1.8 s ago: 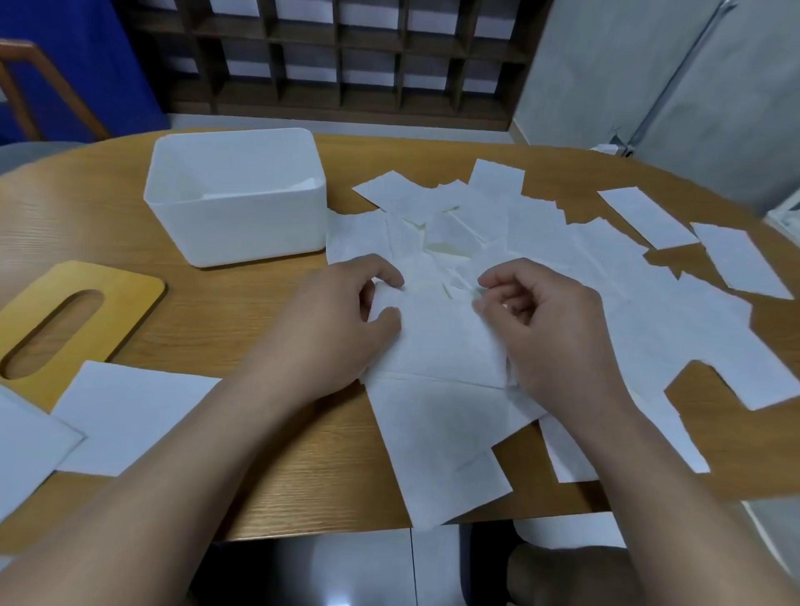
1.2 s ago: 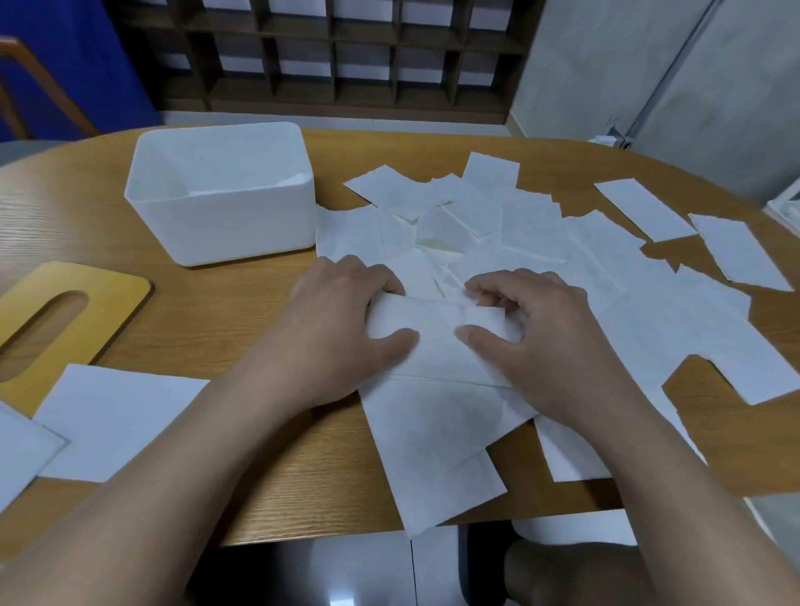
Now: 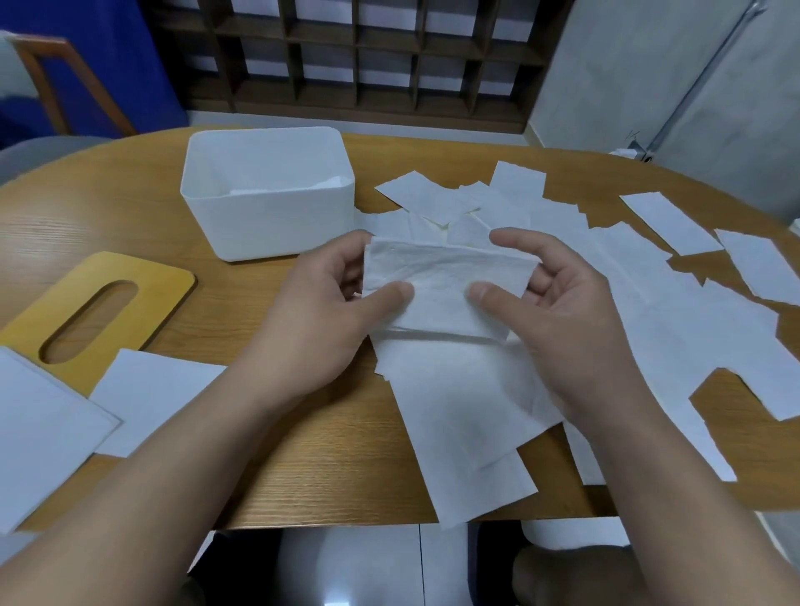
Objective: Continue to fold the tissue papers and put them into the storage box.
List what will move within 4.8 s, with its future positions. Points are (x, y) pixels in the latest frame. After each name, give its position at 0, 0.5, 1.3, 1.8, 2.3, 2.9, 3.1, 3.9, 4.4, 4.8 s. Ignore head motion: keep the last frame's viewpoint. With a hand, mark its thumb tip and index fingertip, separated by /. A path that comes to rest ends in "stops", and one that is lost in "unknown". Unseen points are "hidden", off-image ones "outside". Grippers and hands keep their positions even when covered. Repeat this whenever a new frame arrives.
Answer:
stack of white tissues: (445, 290) (395, 291) (385, 301) (392, 292) (361, 272) (255, 143) (262, 166) (274, 191) stops
left hand: (403, 291)/(409, 267) (361, 308)/(349, 253) (353, 316)/(341, 273) (343, 291)/(314, 228) (311, 266)/(317, 268) (198, 153)/(219, 141) (211, 154)/(233, 169) (203, 175)/(223, 163) (211, 169)/(238, 168) (191, 185)/(215, 170)
right hand: (480, 286)/(496, 238) (425, 305)/(427, 277) (413, 311)/(420, 282) (435, 289)/(438, 258) (421, 291)/(436, 279) (315, 140)/(314, 141) (311, 157)/(314, 173) (332, 188)/(332, 188) (308, 190)/(304, 158) (319, 217)/(320, 197)

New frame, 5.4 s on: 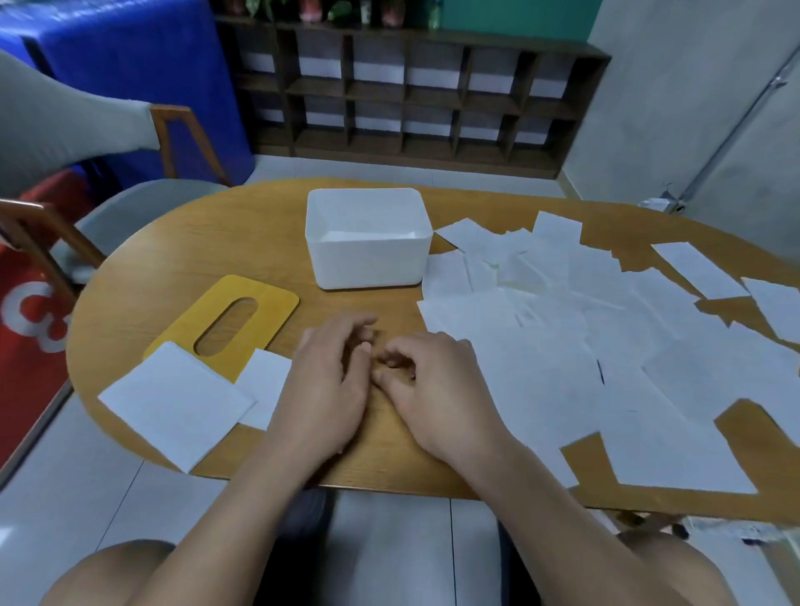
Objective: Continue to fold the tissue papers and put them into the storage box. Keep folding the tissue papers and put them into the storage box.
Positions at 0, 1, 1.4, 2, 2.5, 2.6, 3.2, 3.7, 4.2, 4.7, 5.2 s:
white tissue: (272, 390) (452, 383) (438, 386) (388, 402) (388, 402) (388, 402) hidden hidden hidden hidden hidden
white tissue: (176, 405) (176, 405) (176, 405) (190, 405) (238, 415) (262, 398) (424, 382) (449, 386) (473, 386) stops
white tissue: hidden hidden hidden hidden hidden hidden hidden hidden (503, 342) (527, 347) (492, 318)
left hand: (360, 345)/(378, 321) (430, 360)/(439, 338) (413, 337)/(428, 329) (220, 340)/(238, 338) (239, 340)/(248, 356) (253, 328)/(254, 364) (375, 333)/(382, 350) (402, 338)/(410, 337) (477, 325)/(481, 315) (516, 317)/(517, 321) (454, 293)/(457, 306)
right hand: (372, 368)/(374, 359) (474, 368)/(478, 342) (448, 360)/(451, 348) (226, 391)/(254, 394) (256, 373)/(267, 385) (285, 357)/(295, 366) (472, 355)/(477, 348) (492, 348)/(497, 338) (531, 334)/(524, 320) (548, 310)/(543, 314) (534, 303)/(529, 304)

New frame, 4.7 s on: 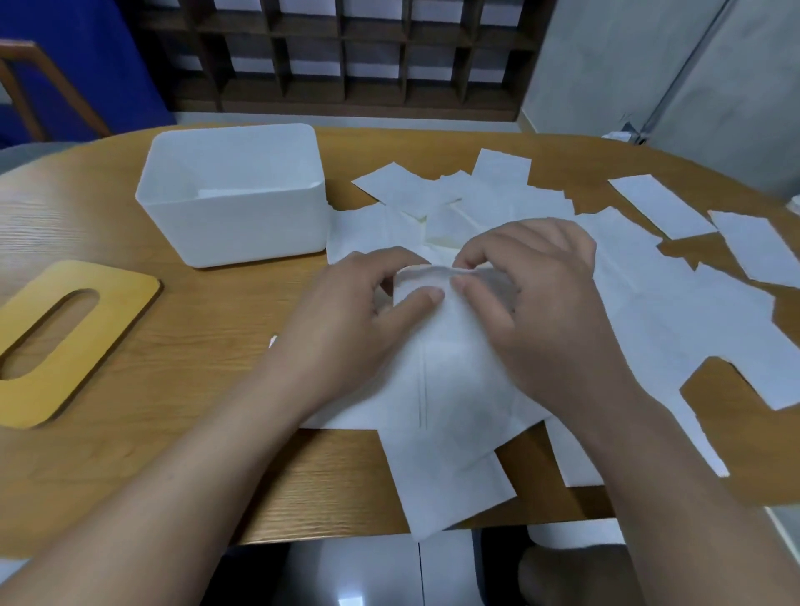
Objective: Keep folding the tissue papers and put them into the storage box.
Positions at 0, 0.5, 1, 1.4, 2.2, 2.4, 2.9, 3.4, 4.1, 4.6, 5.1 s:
white tissue: (450, 322) (397, 290) (343, 376) (347, 378) (329, 315) (330, 316) (328, 319) (333, 303) (261, 183) (245, 177) (256, 194)
left hand: (432, 285)/(436, 290) (341, 260)/(348, 278) (303, 352)/(287, 354) (333, 394)/(326, 314) (298, 328)/(275, 248) (299, 326)/(262, 232) (293, 319)/(258, 230) (275, 295)/(239, 255) (194, 187)/(196, 169) (173, 156)/(195, 156) (175, 161)/(190, 137)
right hand: (473, 273)/(467, 278) (450, 265)/(444, 267) (371, 357)/(380, 334) (362, 378)/(386, 337) (358, 323)/(361, 299) (358, 324)/(364, 283) (352, 311)/(352, 302) (376, 297)/(405, 253) (313, 190)/(305, 163) (277, 155)/(283, 169) (272, 172)/(292, 160)

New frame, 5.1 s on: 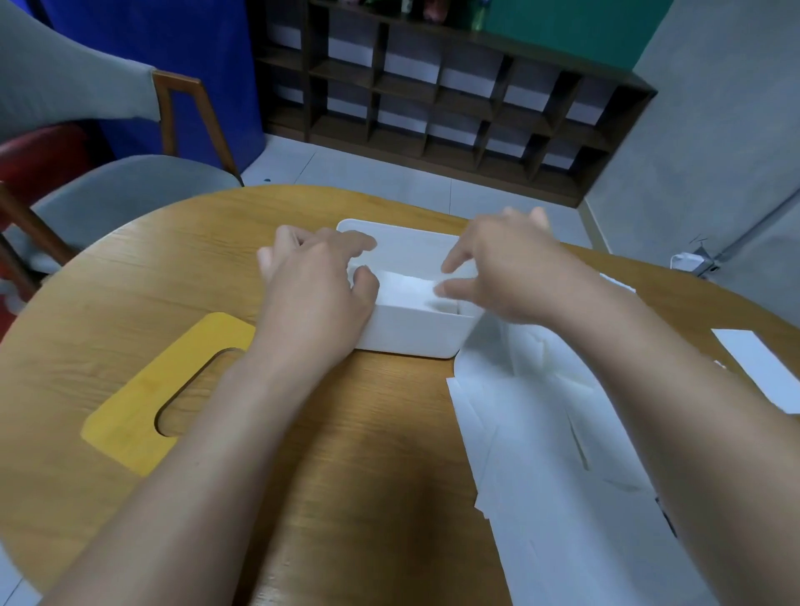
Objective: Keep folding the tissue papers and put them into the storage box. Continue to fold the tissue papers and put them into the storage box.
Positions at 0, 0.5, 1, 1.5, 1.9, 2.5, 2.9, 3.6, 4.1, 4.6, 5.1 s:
white tissue: hidden hidden hidden (536, 467) (555, 482) (574, 504) (497, 505) (502, 565) (502, 565) (502, 565) hidden
white tissue: hidden hidden hidden hidden outside outside outside outside (637, 554) (485, 480) (427, 470)
left hand: (358, 260)/(371, 237) (358, 262)/(372, 253) (472, 321)/(496, 311) (501, 433)/(524, 418) (533, 465)/(529, 432) (525, 434)/(526, 434) (427, 421)/(428, 430) (496, 459)/(496, 462) (564, 459)/(560, 474) (430, 400)/(426, 416) (384, 426)/(375, 431)
right hand: (431, 281)/(444, 267) (438, 298)/(436, 288) (490, 330)/(485, 316) (569, 436)/(555, 420) (562, 473)/(559, 461) (571, 456)/(563, 452) (536, 445)/(532, 460) (557, 496)/(540, 484) (591, 464)/(590, 464) (538, 440)/(538, 455) (480, 447)/(486, 435)

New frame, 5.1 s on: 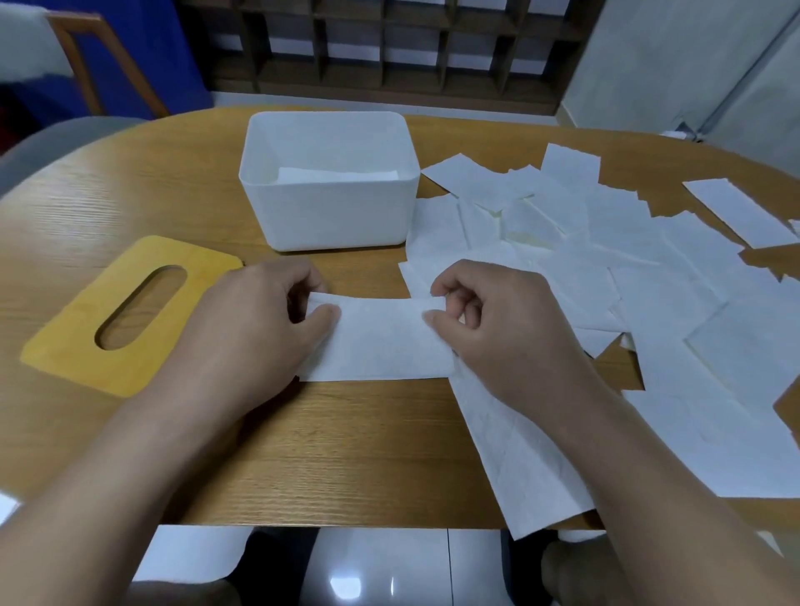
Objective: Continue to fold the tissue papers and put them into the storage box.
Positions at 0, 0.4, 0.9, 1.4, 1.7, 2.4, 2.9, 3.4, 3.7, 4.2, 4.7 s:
white tissue: (375, 337) (404, 344) (404, 344) (404, 344) (404, 344) hidden hidden hidden hidden hidden hidden
white tissue: (519, 450) (519, 450) (530, 470) (496, 369) (427, 322) (377, 338) (383, 339) (391, 322) (381, 318) (375, 313) (366, 308)
left hand: (330, 308)/(320, 312) (394, 314)/(403, 307) (463, 379)/(496, 385) (478, 314)/(479, 332) (367, 292)/(374, 302) (333, 302)/(315, 292) (370, 358)/(340, 308) (373, 308)/(358, 253) (355, 321)/(336, 255) (346, 313)/(318, 233) (335, 306)/(306, 223)
right hand: (433, 314)/(437, 302) (453, 348)/(479, 357) (494, 410)/(502, 423) (538, 309)/(514, 326) (550, 232)/(460, 270) (427, 299)/(436, 274) (426, 325)/(420, 293) (422, 322)/(427, 261) (434, 312)/(436, 244) (417, 317)/(417, 260) (416, 303)/(429, 266)

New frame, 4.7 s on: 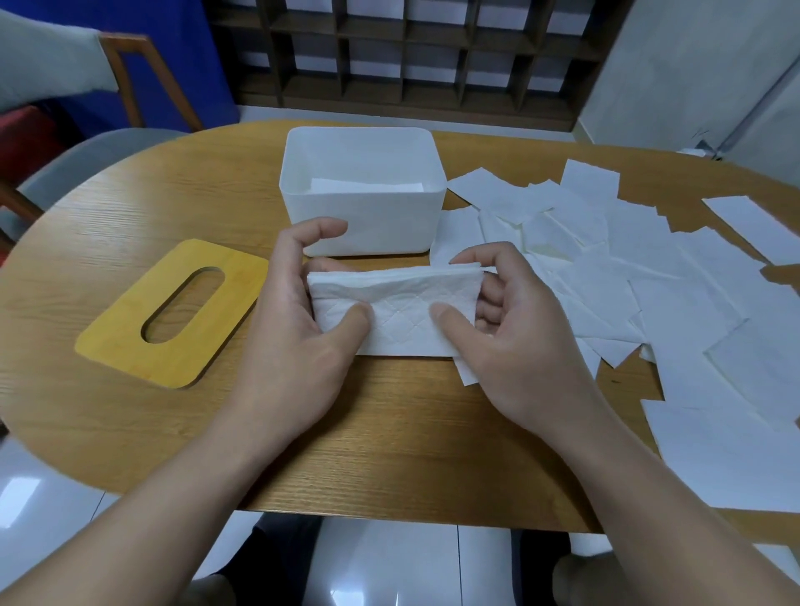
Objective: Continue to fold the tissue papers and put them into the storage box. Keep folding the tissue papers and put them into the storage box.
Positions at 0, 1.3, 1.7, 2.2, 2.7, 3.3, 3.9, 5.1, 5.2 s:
white tissue: (395, 311) (366, 152) (359, 178) (357, 186) (378, 177) stops
white tissue: hidden (491, 320) (491, 320) (491, 320) (491, 320) (491, 320) (502, 316) (439, 398) (438, 397)
left hand: (365, 308)/(343, 230) (317, 154)/(329, 157) (318, 148)/(330, 173) (308, 161)/(326, 168) (362, 161)/(378, 156) (465, 286)/(476, 281) (479, 316)/(482, 284) (414, 359)/(410, 360) (414, 361)/(417, 352)
right hand: (443, 307)/(455, 273) (421, 137)/(411, 137) (391, 165)/(400, 177) (386, 200)/(389, 182) (399, 161)/(404, 123) (495, 295)/(507, 272) (511, 296)/(536, 262) (476, 374)/(478, 351) (479, 357)/(484, 343)

